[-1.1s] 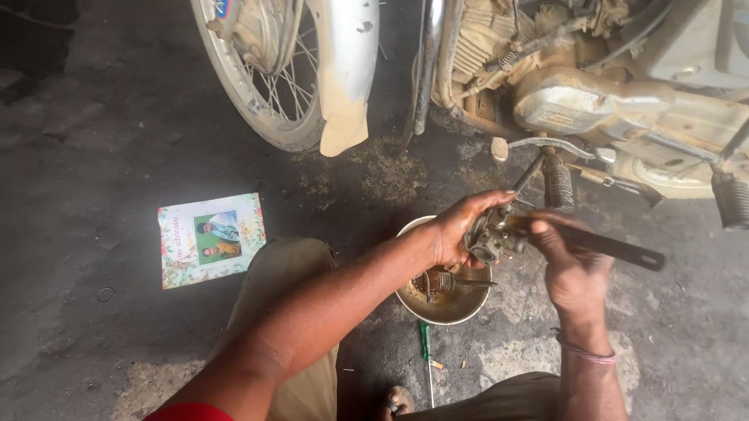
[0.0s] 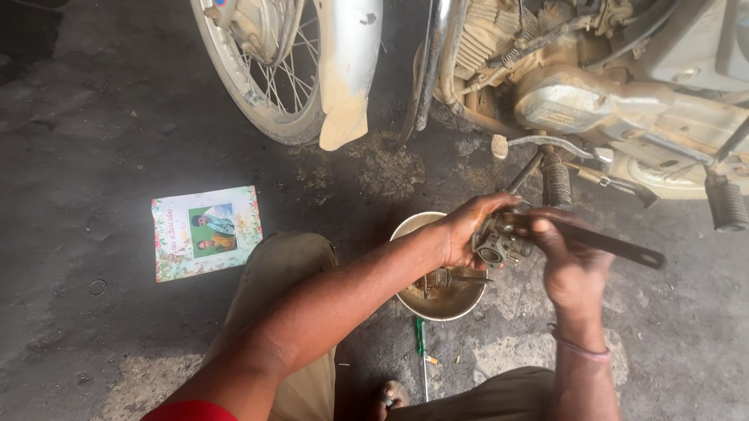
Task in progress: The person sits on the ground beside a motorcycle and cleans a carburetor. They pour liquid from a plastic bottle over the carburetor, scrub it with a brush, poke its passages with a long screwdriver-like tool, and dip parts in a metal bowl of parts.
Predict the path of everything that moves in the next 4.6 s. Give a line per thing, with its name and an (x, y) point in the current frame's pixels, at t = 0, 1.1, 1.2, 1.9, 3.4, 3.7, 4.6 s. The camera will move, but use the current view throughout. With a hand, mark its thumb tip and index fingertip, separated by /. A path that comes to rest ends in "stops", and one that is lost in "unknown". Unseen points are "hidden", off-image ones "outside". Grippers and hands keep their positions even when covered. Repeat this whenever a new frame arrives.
metal carburetor: (499, 237) (497, 233) (498, 232) (505, 232) (491, 234) (493, 233) (507, 169)
flat dark metal blade tool: (589, 239) (592, 244) (589, 246) (599, 246) (545, 239) (581, 232) (570, 219)
left hand: (513, 196)/(519, 230) (511, 188)/(519, 217) (512, 190)/(518, 221) (518, 186)/(525, 218) (518, 200)/(518, 212) (512, 193)/(513, 212) (497, 132)/(511, 146)
right hand: (530, 226)/(529, 217) (536, 227)/(537, 217) (532, 226)/(534, 216) (546, 226)/(544, 218) (513, 237)/(511, 230) (520, 231)/(518, 222) (529, 199)/(534, 188)

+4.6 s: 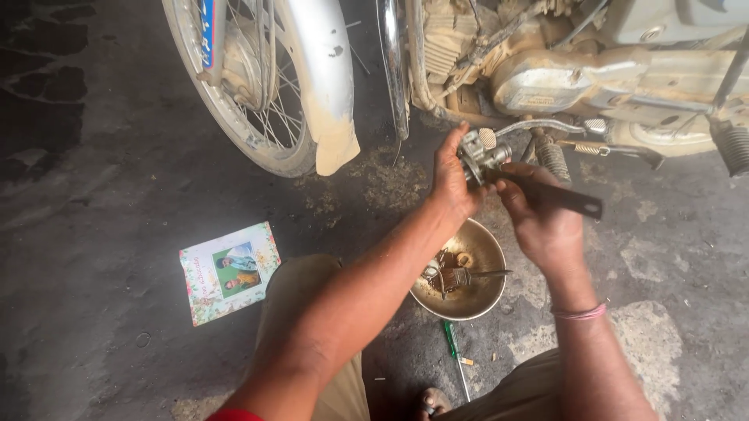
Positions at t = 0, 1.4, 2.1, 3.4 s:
metal carburetor: (482, 157) (506, 181) (492, 186) (482, 207)
flat dark metal blade tool: (544, 192) (586, 190) (576, 191) (564, 202)
left hand: (464, 125)/(482, 135) (500, 143)/(509, 166) (483, 137)/(500, 146) (487, 138)/(494, 182)
right hand: (502, 181)/(506, 170) (534, 167)/(533, 156) (534, 170)/(531, 160) (510, 190)/(508, 178)

